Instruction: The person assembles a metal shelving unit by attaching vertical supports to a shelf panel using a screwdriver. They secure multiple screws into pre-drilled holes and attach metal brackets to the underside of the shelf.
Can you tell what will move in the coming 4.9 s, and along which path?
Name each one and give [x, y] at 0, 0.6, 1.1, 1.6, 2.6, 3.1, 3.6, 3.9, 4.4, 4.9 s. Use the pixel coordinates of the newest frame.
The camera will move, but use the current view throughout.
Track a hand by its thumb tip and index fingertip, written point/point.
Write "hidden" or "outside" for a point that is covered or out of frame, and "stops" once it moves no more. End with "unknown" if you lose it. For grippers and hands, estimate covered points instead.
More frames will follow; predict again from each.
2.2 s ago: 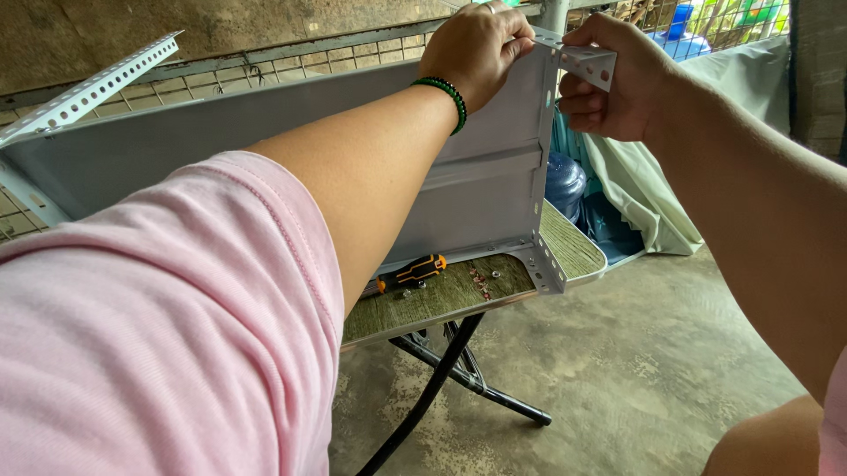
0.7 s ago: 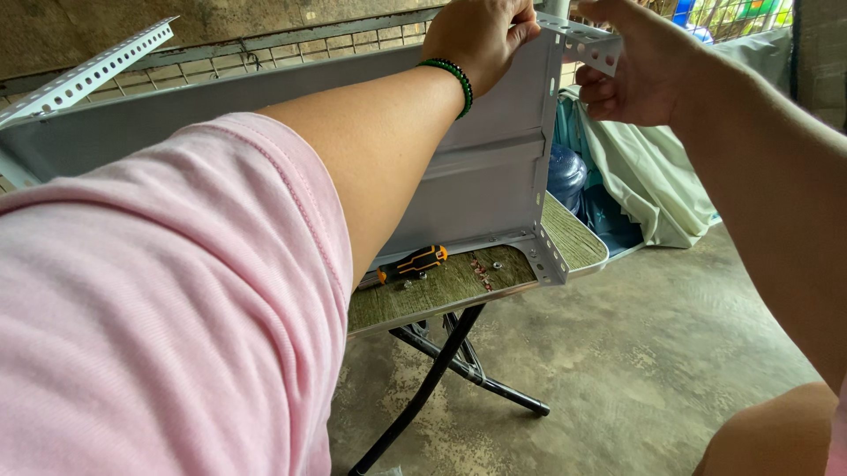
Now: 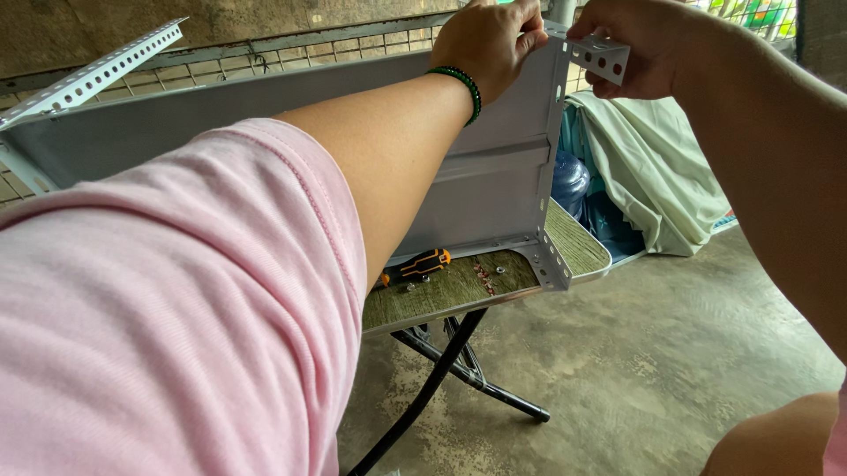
white perforated metal angle support: [572, 44] [577, 40] [575, 38] [579, 36] [598, 64] [598, 64] [598, 64] [598, 50] [595, 41] [591, 44]
left hand: [547, 27]/[531, 28] [541, 25]/[529, 29] [545, 26]/[529, 32] [547, 25]/[534, 33] [537, 47]/[512, 71] unknown
right hand: [569, 28]/[571, 41] [596, 5]/[583, 34] [623, 18]/[614, 46] outside/[600, 16] [531, 216]/[530, 210] [522, 226]/[511, 221] [580, 123]/[618, 74] [574, 62]/[593, 39] [590, 61]/[599, 29] [592, 63]/[595, 34]

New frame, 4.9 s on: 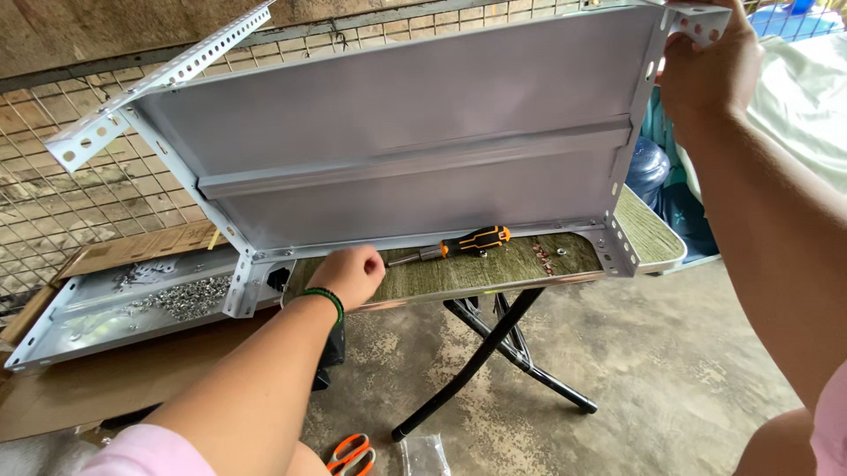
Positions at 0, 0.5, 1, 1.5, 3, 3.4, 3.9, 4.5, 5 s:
white perforated metal angle support: [678, 13] [657, 6] [639, 12] [641, 27] [659, 17] [659, 17] [664, 12] [665, 13] [667, 19]
left hand: [374, 267]/[375, 270] [476, 184]/[473, 182] outside [615, 11]/outside outside outside outside outside [639, 0]/outside
right hand: [677, 35]/[683, 2] [660, 35]/outside [655, 71]/[649, 13] outside outside outside outside outside outside

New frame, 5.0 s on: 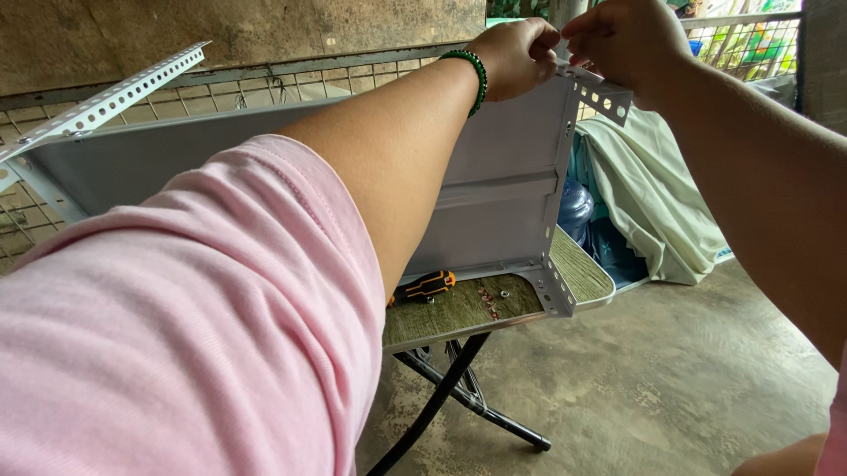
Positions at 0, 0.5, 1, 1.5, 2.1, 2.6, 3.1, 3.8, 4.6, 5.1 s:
white perforated metal angle support: [577, 81] [580, 80] [579, 79] [581, 78] [581, 78] [584, 78] [585, 79] [588, 81] [600, 86] [583, 69]
left hand: [553, 63]/[557, 36] [566, 79]/[541, 66] [562, 82]/[541, 69] [563, 77]/[547, 66] [557, 78]/[547, 65] [557, 75]/[544, 64] [557, 78]/[551, 69] [558, 77]/[549, 74] [557, 66]/[551, 65] [542, 63]/[548, 56]
right hand: [574, 42]/[571, 35] [577, 45]/[574, 39] [572, 52]/[571, 47] [572, 56]/[570, 48] [570, 53]/[566, 45] [572, 59]/[567, 49] [569, 60]/[566, 50] [570, 62]/[569, 55] [580, 71]/[593, 56] [591, 70]/[577, 39]

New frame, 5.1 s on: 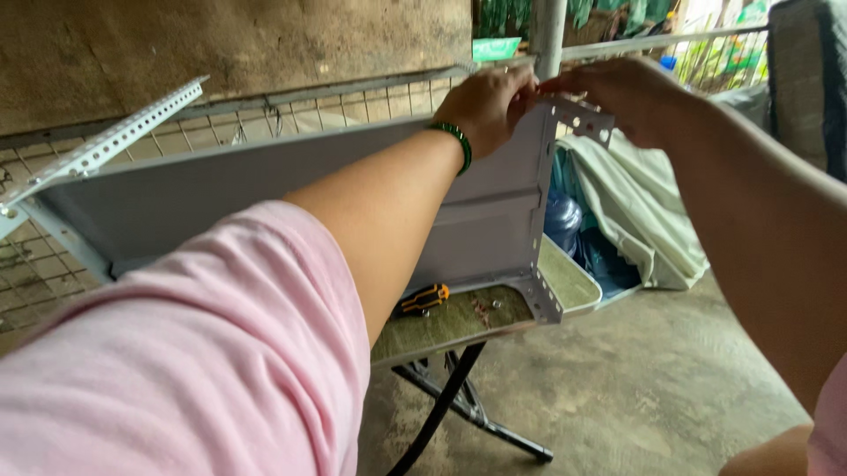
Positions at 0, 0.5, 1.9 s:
white perforated metal angle support: [561, 107] [543, 113] [549, 113]
right hand: [569, 107]/[555, 80] [589, 177]/[586, 185] [552, 135]/[545, 131]

